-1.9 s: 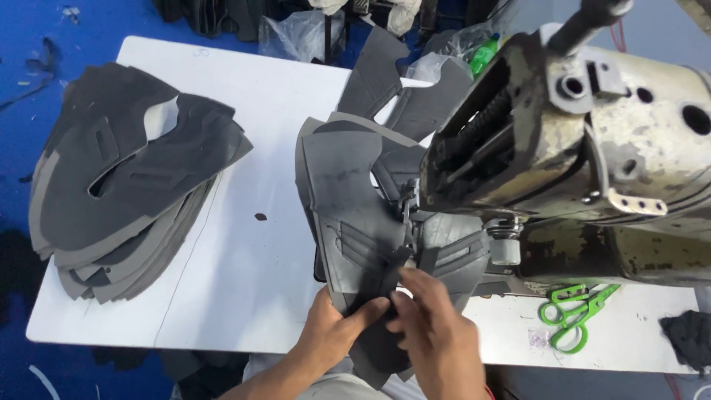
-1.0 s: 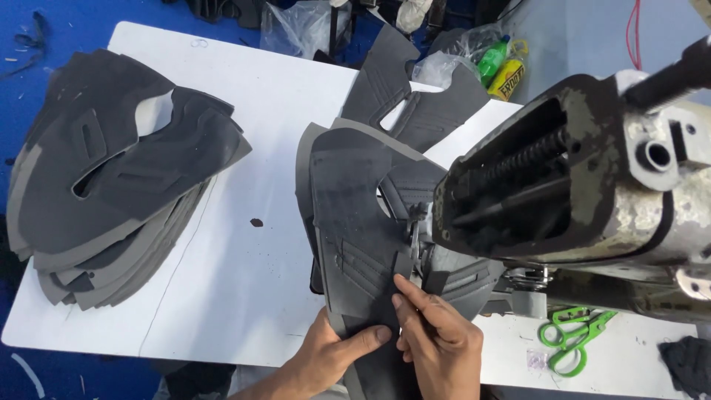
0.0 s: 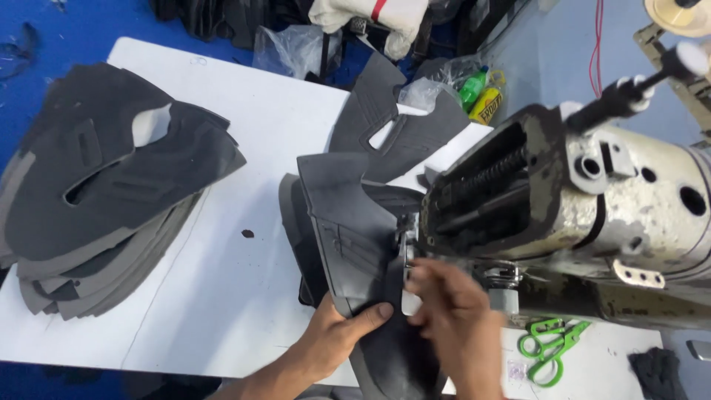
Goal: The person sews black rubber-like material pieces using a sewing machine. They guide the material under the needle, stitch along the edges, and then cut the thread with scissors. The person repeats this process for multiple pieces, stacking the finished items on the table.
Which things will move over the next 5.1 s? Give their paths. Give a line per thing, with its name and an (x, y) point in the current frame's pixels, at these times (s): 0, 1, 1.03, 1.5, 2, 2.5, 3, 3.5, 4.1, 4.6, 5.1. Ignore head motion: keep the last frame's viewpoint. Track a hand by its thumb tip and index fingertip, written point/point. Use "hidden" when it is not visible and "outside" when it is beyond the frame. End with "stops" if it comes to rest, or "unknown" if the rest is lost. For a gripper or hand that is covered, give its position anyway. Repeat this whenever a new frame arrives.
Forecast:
black shoe upper with grey edging: (375, 272) (385, 277) (386, 279) (380, 273) (383, 271) (388, 247) (384, 243) (396, 239) (396, 258) (395, 251) (400, 281)
black shoe upper with grey edging: (383, 206) (345, 202) (349, 203) (362, 81) (381, 132) stops
black U-shaped trim strip: (394, 287) (404, 294) (405, 296) (396, 296) (398, 284) (401, 260) (399, 261) (409, 249) (404, 259) (400, 267) (402, 277)
left hand: (387, 308)/(393, 290) (401, 315)/(404, 295) (402, 316)/(404, 293) (393, 314)/(394, 291) (391, 308)/(392, 286) (399, 277)/(400, 262) (393, 279)/(369, 236) (397, 252)/(386, 202) (406, 235)/(427, 214) (370, 296)/(374, 282) (394, 291)/(390, 280)
right hand: (429, 278)/(425, 264) (345, 154)/(380, 144) (343, 162)/(376, 146) (478, 229)/(492, 203) (432, 307)/(407, 274) (417, 298)/(422, 272) (417, 295)/(421, 275) (415, 280)/(425, 267) (409, 284)/(438, 256) (414, 294)/(429, 274) (414, 297)/(409, 273)

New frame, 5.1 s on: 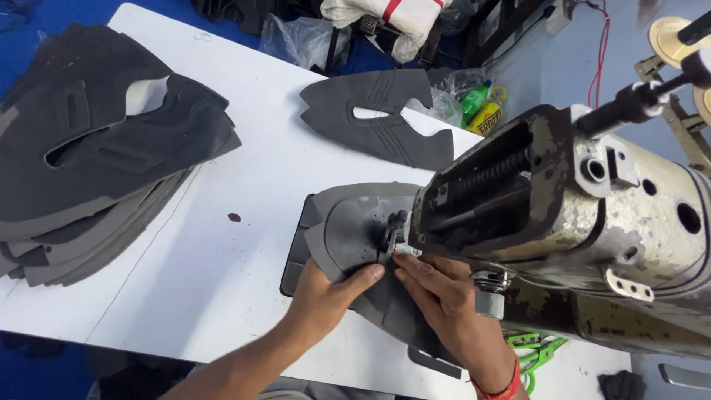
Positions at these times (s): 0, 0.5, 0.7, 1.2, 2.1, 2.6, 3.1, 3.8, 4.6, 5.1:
black shoe upper with grey edging: (387, 261) (380, 265) (376, 257) (360, 278) (355, 277) (360, 261) (369, 243) (351, 248) (395, 286) (390, 274)
black U-shaped trim strip: (389, 258) (396, 254) (395, 252) (383, 273) (381, 259) (383, 243) (391, 209) (336, 218) (375, 286) (380, 268)
left hand: (379, 270)/(375, 261) (384, 234)/(387, 213) (394, 218)/(404, 183) (385, 259)/(379, 212) (381, 265)/(376, 209) (378, 242)/(377, 188) (386, 215)/(382, 165) (325, 290)/(328, 275) (388, 268)/(378, 244) (392, 253)/(389, 225)
right hand: (399, 278)/(396, 254) (403, 271)/(407, 246) (397, 273)/(404, 247) (397, 276)/(401, 254) (382, 286)/(394, 259) (383, 273)/(395, 253) (394, 264)/(401, 245) (422, 306)/(455, 276) (377, 324)/(421, 277) (382, 296)/(428, 254)

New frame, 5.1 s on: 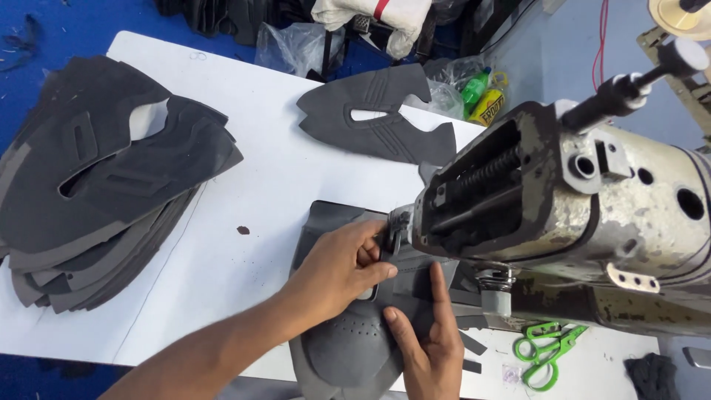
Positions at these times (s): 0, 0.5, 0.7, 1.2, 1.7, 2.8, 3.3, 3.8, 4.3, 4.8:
black shoe upper with grey edging: (394, 289) (392, 278) (386, 276) (379, 266) (357, 258) (343, 274) (351, 280) (388, 276) (387, 255) (388, 221)
black U-shaped trim strip: (384, 283) (386, 267) (385, 261) (388, 249) (382, 243) (380, 242) (383, 241) (382, 270) (386, 252) (393, 214)
left hand: (394, 270)/(390, 239) (385, 260)/(378, 217) (372, 272)/(344, 265) (366, 261)/(372, 257) (379, 268)/(374, 261) (384, 271)/(359, 276) (384, 260)/(368, 264) (378, 305)/(379, 267) (379, 288)/(385, 237) (386, 251)/(389, 206)
right hand: (388, 312)/(433, 264) (378, 324)/(433, 264) (378, 326)/(438, 269) (377, 304)/(407, 266) (415, 277)/(420, 261) (397, 305)/(423, 267) (402, 305)/(421, 269) (414, 342)/(431, 303) (424, 305)/(440, 271) (438, 271)/(438, 257)

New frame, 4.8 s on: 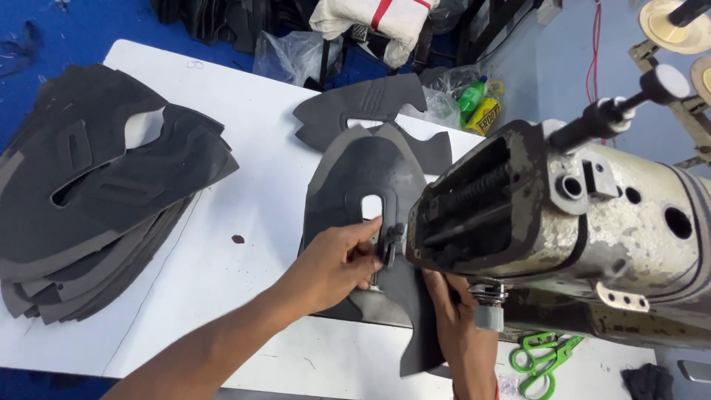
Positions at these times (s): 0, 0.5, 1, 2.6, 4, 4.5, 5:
black shoe upper with grey edging: (383, 231) (386, 233) (397, 247) (372, 237) stops
black shoe upper with grey edging: (98, 170) (98, 170) (98, 170) (98, 170) (139, 174) (112, 186) (245, 265)
black U-shaped trim strip: (464, 377) (464, 377) (471, 372) hidden (360, 385) (360, 385) hidden
left hand: (381, 262)/(385, 217) (385, 252)/(389, 232) (380, 244)/(378, 225) (303, 353)/(310, 328) (112, 191)/(57, 174) (80, 192)/(40, 186) unknown
right hand: (434, 281)/(434, 267) (442, 278)/(431, 260) (457, 349)/(458, 333) unknown

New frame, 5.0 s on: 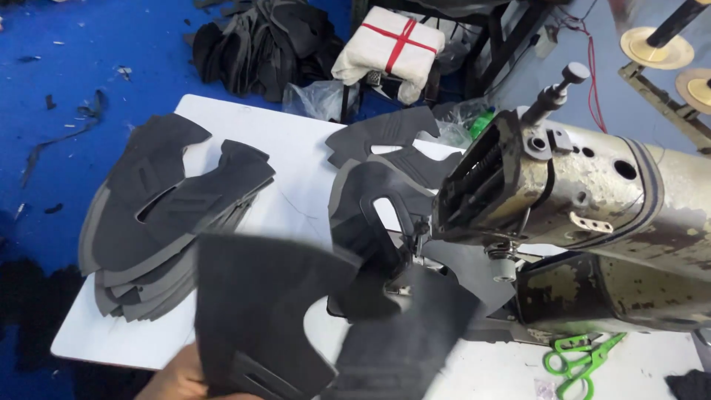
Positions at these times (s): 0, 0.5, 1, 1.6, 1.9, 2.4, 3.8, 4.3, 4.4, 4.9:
black shoe upper with grey edging: (287, 251) (421, 324) (399, 285) (392, 288) (388, 294) (389, 292) (378, 290) (382, 281) (382, 279) (382, 272)
black U-shaped trim strip: hidden hidden hidden (488, 332) (411, 306) (399, 303) (394, 290) (397, 283) (398, 281) (398, 275)

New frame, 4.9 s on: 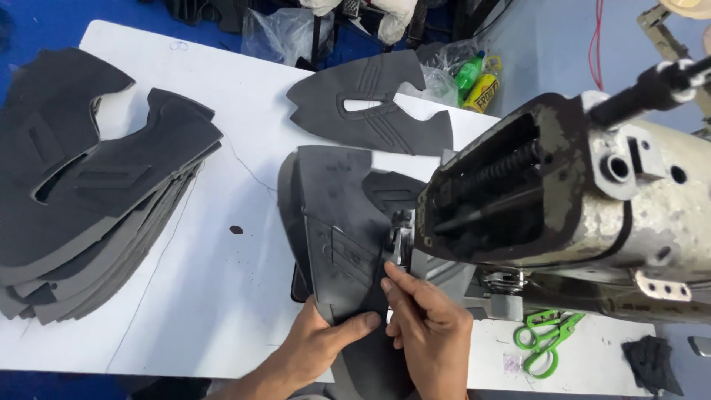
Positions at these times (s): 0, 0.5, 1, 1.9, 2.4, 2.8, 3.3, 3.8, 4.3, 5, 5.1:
black shoe upper with grey edging: (387, 194) (387, 194) (379, 225) (368, 113) stops
black shoe upper with grey edging: (369, 278) (374, 274) (372, 271) (365, 274) (366, 266) (370, 244) (368, 231) (383, 234) (391, 248) (386, 252) (387, 255)
black U-shaped trim strip: (387, 276) (392, 280) (387, 279) (380, 292) (382, 281) (386, 257) (384, 246) (398, 244) (395, 253) (391, 264) (392, 267)
left hand: (375, 319)/(380, 300) (385, 312)/(388, 295) (382, 302)/(377, 268) (374, 315)/(377, 294) (377, 306)/(382, 283) (384, 279)/(386, 260) (385, 269)/(370, 238) (385, 249)/(375, 208) (395, 217)/(416, 210) (379, 292)/(378, 279) (381, 284)/(381, 277)
right hand: (387, 288)/(389, 265) (405, 278)/(419, 275) (385, 141)/(382, 131) (423, 295)/(413, 270) (417, 300)/(384, 266) (410, 294)/(399, 266) (409, 287)/(410, 264) (408, 276)/(413, 259) (408, 270)/(420, 259) (410, 291)/(403, 263) (411, 290)/(404, 264)

